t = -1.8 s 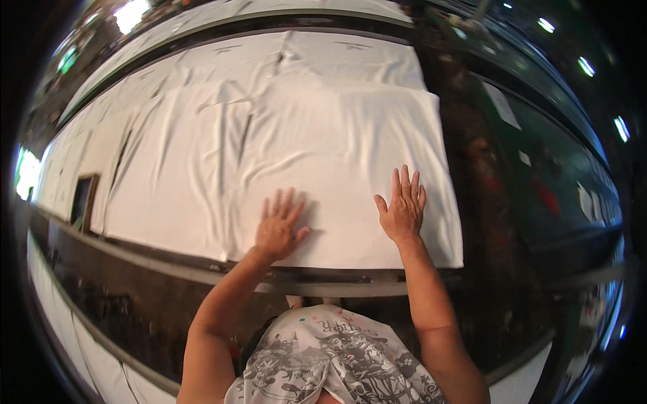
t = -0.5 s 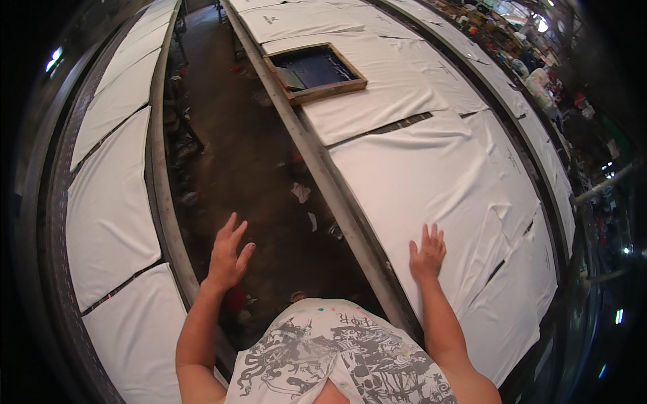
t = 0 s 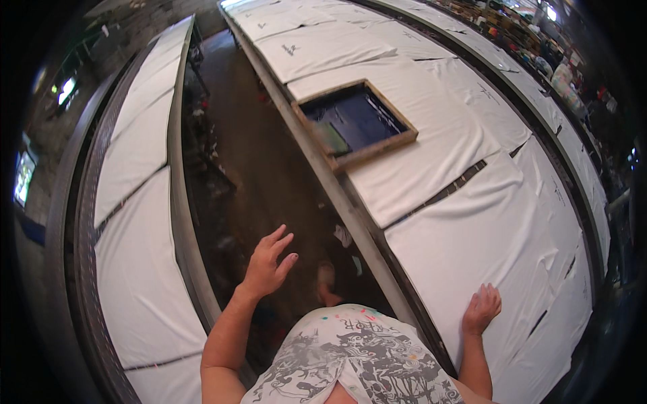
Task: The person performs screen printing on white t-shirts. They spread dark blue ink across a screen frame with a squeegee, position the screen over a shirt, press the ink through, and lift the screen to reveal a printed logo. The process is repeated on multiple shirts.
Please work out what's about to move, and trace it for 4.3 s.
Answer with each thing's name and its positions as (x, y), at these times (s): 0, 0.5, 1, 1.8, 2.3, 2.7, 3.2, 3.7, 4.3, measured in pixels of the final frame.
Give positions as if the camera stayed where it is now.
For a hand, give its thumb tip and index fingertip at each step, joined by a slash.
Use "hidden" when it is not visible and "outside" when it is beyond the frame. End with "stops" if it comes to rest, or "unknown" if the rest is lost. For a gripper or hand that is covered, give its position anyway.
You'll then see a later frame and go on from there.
wooden screen printing frame: (354, 123) (354, 123) (359, 137) (362, 144) (356, 143) (359, 143) (359, 144) (359, 145) (353, 143)
green-edged wooden squeegee: (331, 139) (331, 139) (329, 137) (358, 115) (343, 118) (370, 117) (342, 128) (369, 109) (355, 120)
left hand: (294, 258)/(290, 235) (304, 143)/(308, 133) (344, 94)/(349, 92) (353, 98)/(358, 96) (351, 97)/(355, 96) stops
right hand: (472, 296)/(481, 284) (413, 203)/(412, 191) (316, 166)/(322, 149) (366, 121)/(362, 115) (343, 130)/(345, 117) (376, 126)/(373, 116) (343, 140)/(344, 128) (374, 115)/(370, 106) (367, 126)/(357, 120)

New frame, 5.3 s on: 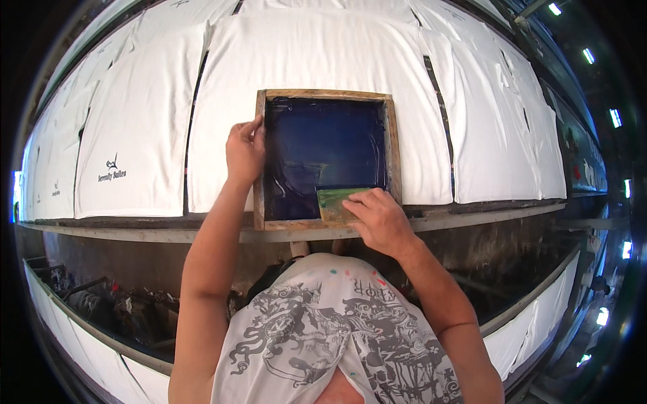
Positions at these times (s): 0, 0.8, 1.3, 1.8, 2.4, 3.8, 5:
wooden screen printing frame: (327, 159) (327, 155) (239, 164) (198, 216) (330, 216) (503, 164) (501, 169)
green-edged wooden squeegee: (347, 205) (504, 202) stops
left hand: (263, 132)/(261, 122) (255, 183)/(262, 173) (165, 215)/(161, 207) (150, 273)/(144, 266) (226, 274)/(219, 265) (474, 180)/(476, 172) (475, 183)/(477, 177)
right hand: (355, 221)/(347, 203) (383, 209)/(395, 176) (324, 253)/(315, 201) (288, 294)/(254, 248) (415, 287)/(417, 245) (529, 199)/(524, 182) (524, 202)/(521, 186)

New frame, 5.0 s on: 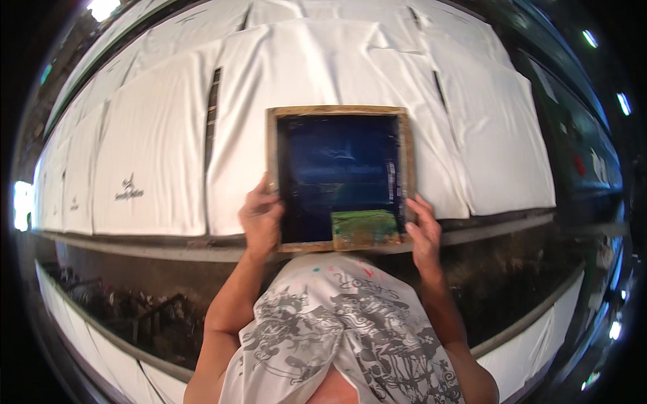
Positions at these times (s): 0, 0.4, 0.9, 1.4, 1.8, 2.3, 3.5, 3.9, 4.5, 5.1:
green-edged wooden squeegee: (364, 229) (364, 229) (364, 229) (363, 224) (366, 223) (364, 222) (359, 159) (369, 206) (328, 148) (353, 147)
left hand: (280, 204)/(277, 197) (286, 203)/(281, 198) (283, 201)/(279, 192) (267, 171)/(274, 130) (274, 178)/(280, 151) (276, 181)/(283, 153) (273, 187)/(280, 152) (271, 187)/(279, 151) (282, 183)/(272, 184) (283, 177)/(271, 185)
right hand: (407, 227)/(408, 200) (412, 229)/(411, 200) (407, 217)/(411, 196) (379, 239)/(364, 227) (387, 230)/(366, 218) (374, 228)/(356, 218) (378, 151)/(359, 149) (382, 209)/(367, 197) (341, 154)/(323, 145) (367, 149)/(349, 142)

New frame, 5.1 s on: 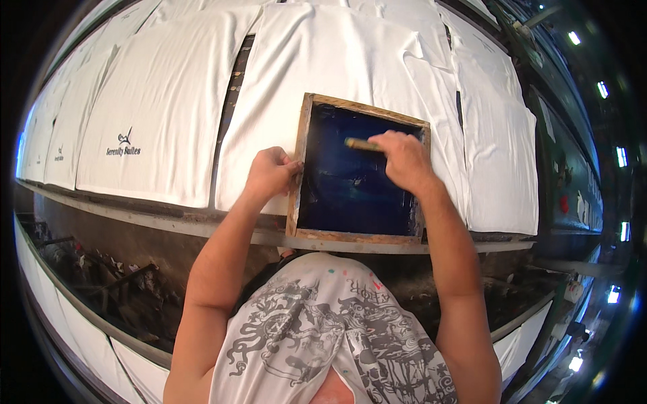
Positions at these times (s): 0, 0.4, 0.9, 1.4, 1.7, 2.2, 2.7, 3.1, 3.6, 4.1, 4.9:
green-edged wooden squeegee: (371, 146) (372, 193) (354, 139) (362, 176) (384, 154) (364, 175) (349, 190) (387, 150) (377, 176) (356, 122) (390, 179)
left hand: (300, 163)/(287, 168) (294, 168)/(281, 176) (296, 166)/(283, 173) (297, 164)/(285, 171) (296, 163)/(283, 171) (295, 163)/(282, 172) (298, 165)/(284, 175) (295, 164)/(283, 174) (295, 161)/(286, 171) (296, 163)/(285, 173) (289, 166)/(276, 178)
right hand: (390, 153)/(373, 142) (385, 199)/(371, 185) (368, 149)/(353, 138) (384, 177)/(365, 168) (404, 161)/(384, 148) (385, 175)/(364, 166) (366, 195)/(346, 181) (405, 160)/(385, 145) (396, 180)/(380, 170) (373, 130)/(356, 118) (403, 177)/(390, 175)

